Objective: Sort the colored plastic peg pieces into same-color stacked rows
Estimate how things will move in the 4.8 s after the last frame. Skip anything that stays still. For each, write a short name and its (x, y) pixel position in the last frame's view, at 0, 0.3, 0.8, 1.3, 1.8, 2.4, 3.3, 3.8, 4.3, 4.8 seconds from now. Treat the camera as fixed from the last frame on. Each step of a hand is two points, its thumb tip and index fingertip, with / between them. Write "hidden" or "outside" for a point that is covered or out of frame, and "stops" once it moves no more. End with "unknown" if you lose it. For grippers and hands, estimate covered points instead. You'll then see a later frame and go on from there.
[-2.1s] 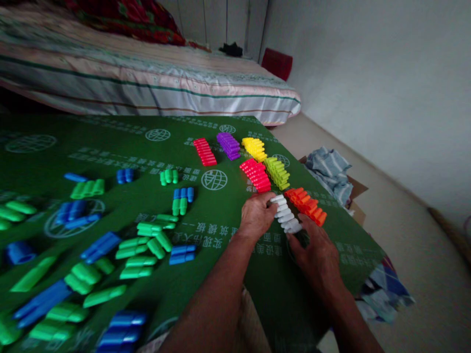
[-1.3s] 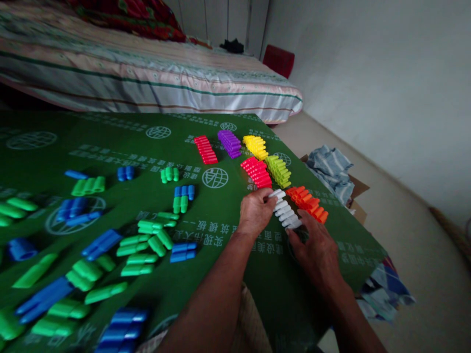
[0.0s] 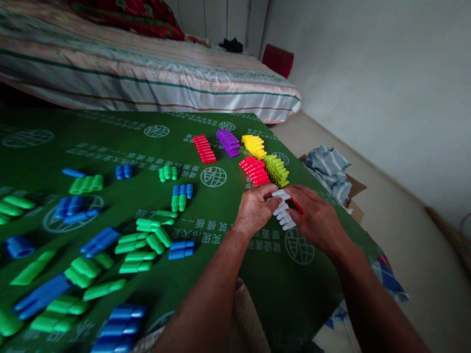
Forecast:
white peg piece: (280, 194) (283, 197) (283, 205) (283, 207) (282, 207) (280, 211) stops
left hand: (280, 200)/(282, 195) (284, 204)/(286, 197) (278, 192)/(275, 191) (276, 192)/(275, 192) (275, 192)/(274, 193) (271, 185)/(271, 188) (256, 278)/(248, 278) (94, 296)/(104, 257) (82, 292)/(100, 259) (68, 293)/(89, 279)
right hand: (292, 209)/(281, 192) (290, 203)/(275, 197) (293, 209)/(284, 211) (290, 209)/(283, 214) (292, 209)/(279, 210) (293, 227)/(283, 226) outside/(216, 343) outside/(212, 350) outside/(211, 344) outside/(210, 346)

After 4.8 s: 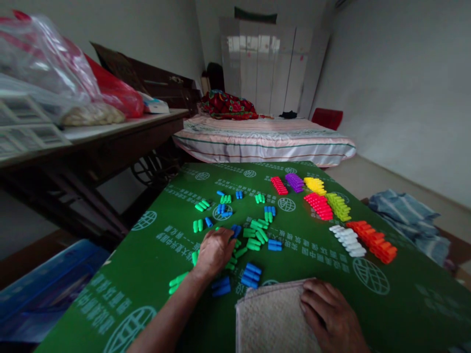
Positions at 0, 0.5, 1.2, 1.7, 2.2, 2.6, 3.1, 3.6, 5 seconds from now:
left hand: (233, 240)/(234, 239) (233, 236)/(231, 236) (228, 237)/(231, 236) (222, 238)/(229, 234) (222, 239)/(230, 237) (226, 239)/(230, 239) (230, 237)/(231, 239) (225, 229)/(224, 228) (176, 219)/(167, 218)

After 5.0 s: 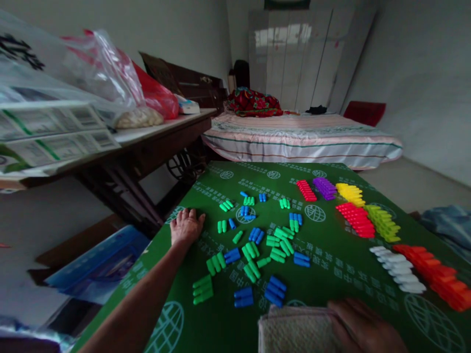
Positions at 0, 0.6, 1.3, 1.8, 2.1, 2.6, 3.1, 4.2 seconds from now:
green multi-peg piece: (250, 251) (250, 251) (250, 251) (250, 251) (250, 251) (250, 251) (246, 248) (324, 216)

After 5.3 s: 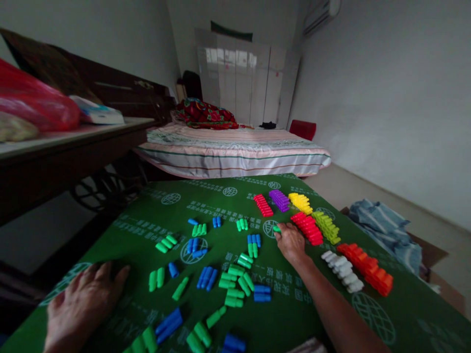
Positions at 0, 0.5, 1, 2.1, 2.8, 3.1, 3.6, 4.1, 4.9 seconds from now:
green double peg piece: (252, 250) (252, 250) (252, 250) (252, 250) (254, 255) (258, 259) (279, 249) (284, 250) (281, 259)
right hand: (278, 233)/(278, 228) (276, 229)/(281, 216) (277, 229)/(282, 216) (264, 243)/(263, 238) (254, 251)/(254, 249) (259, 257)/(257, 256) (282, 255)/(275, 244) (285, 254)/(283, 243) (187, 302)/(183, 307)

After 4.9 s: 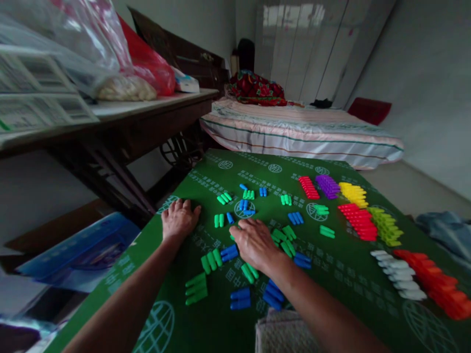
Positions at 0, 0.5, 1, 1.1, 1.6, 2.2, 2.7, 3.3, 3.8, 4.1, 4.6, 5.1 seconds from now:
green single peg: (233, 235) (233, 235) (233, 235) (233, 235) (233, 235) (233, 235) (243, 234) (329, 222) stops
green double peg piece: (327, 231) (324, 226) (324, 215) stops
green double peg piece: (288, 248) (288, 248) (288, 248) (288, 248) (288, 248) (288, 248) (288, 248) (288, 248) (288, 248) (289, 246) (307, 234) (337, 232)
right hand: (241, 236)/(237, 239) (324, 229)/(327, 227) (325, 219)/(332, 206) (325, 218)/(333, 205) (325, 216)/(333, 205) (271, 230)/(267, 228) (247, 236)/(245, 230) (327, 224)/(340, 210) (327, 222)/(340, 210) (298, 241)/(296, 237) (310, 241)/(304, 230) (341, 238)/(334, 228)

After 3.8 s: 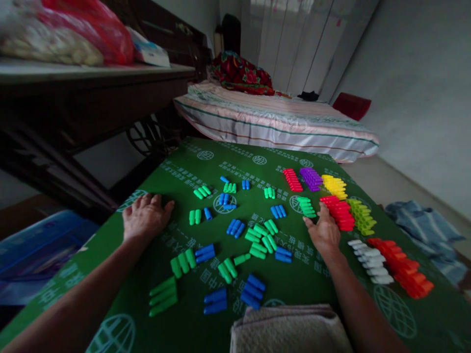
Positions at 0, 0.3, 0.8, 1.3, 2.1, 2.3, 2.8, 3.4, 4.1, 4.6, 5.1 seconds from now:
green double peg piece: (269, 243) (270, 244) (289, 231) (317, 227) (313, 220) stops
green double peg piece: (261, 230) (261, 230) (261, 230) (261, 230) (261, 230) (261, 230) (261, 230) (275, 228) (316, 228) stops
right hand: (308, 217)/(321, 204) (279, 238)/(278, 233) (291, 237)/(286, 226) (321, 232)/(315, 222) (312, 224)/(321, 207) (312, 224)/(321, 206) (275, 232)/(271, 224) (281, 234)/(276, 226) (316, 232)/(318, 228) (317, 231)/(325, 216) (318, 230)/(326, 214)

